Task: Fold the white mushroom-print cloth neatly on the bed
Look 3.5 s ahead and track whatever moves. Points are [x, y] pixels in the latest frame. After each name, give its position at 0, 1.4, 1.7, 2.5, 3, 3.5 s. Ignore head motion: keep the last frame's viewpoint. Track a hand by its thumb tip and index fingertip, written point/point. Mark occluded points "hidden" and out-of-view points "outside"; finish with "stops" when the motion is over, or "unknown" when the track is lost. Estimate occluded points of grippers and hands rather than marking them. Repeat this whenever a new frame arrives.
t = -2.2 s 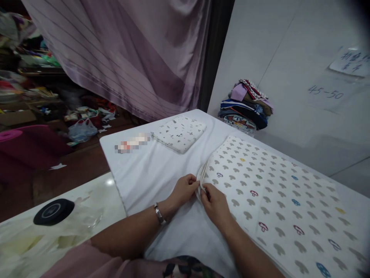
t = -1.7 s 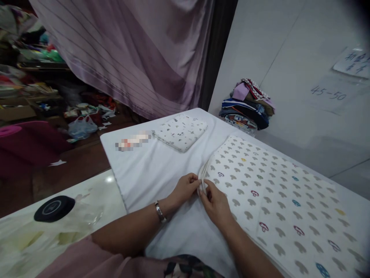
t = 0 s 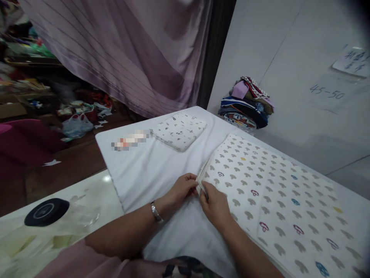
right hand: [204, 192]/[201, 183] [208, 182]/[205, 184] [201, 176]/[202, 182] [203, 177]/[202, 182] [204, 178]/[205, 184] [200, 176]/[201, 184]

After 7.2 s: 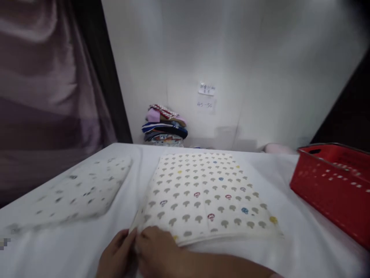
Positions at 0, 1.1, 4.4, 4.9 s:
white mushroom-print cloth: [205, 189] [204, 187] [211, 197] [211, 196]
left hand: [137, 231]/[133, 237] [141, 230]/[139, 238] [131, 253]/[121, 243] [133, 250]/[122, 240]
right hand: [137, 262]/[134, 244] [148, 261]/[137, 247] unknown

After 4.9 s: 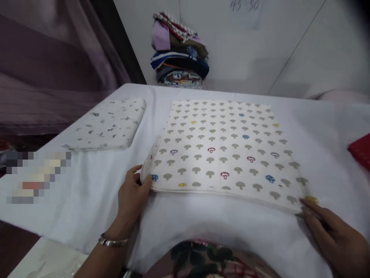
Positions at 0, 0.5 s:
white mushroom-print cloth: [227, 145] [225, 153]

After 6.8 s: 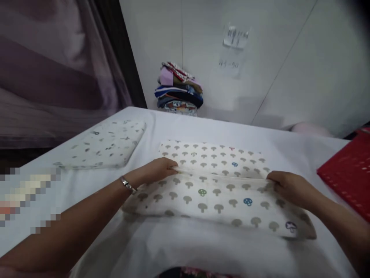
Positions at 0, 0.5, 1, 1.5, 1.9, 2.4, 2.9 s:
white mushroom-print cloth: [215, 185] [213, 183] [214, 181] [216, 172] [216, 172] [215, 170] [217, 174]
left hand: [178, 171]/[175, 175] [179, 172]/[174, 177] [178, 164]/[175, 168] [185, 149]/[185, 149] [185, 150]/[185, 147] [186, 147]/[182, 150] [186, 147]/[181, 147]
right hand: [279, 184]/[269, 185] [268, 189]/[258, 184] [270, 184]/[264, 184] [251, 158]/[247, 155] [251, 159]/[246, 155] [248, 159]/[243, 155] [247, 161]/[242, 157]

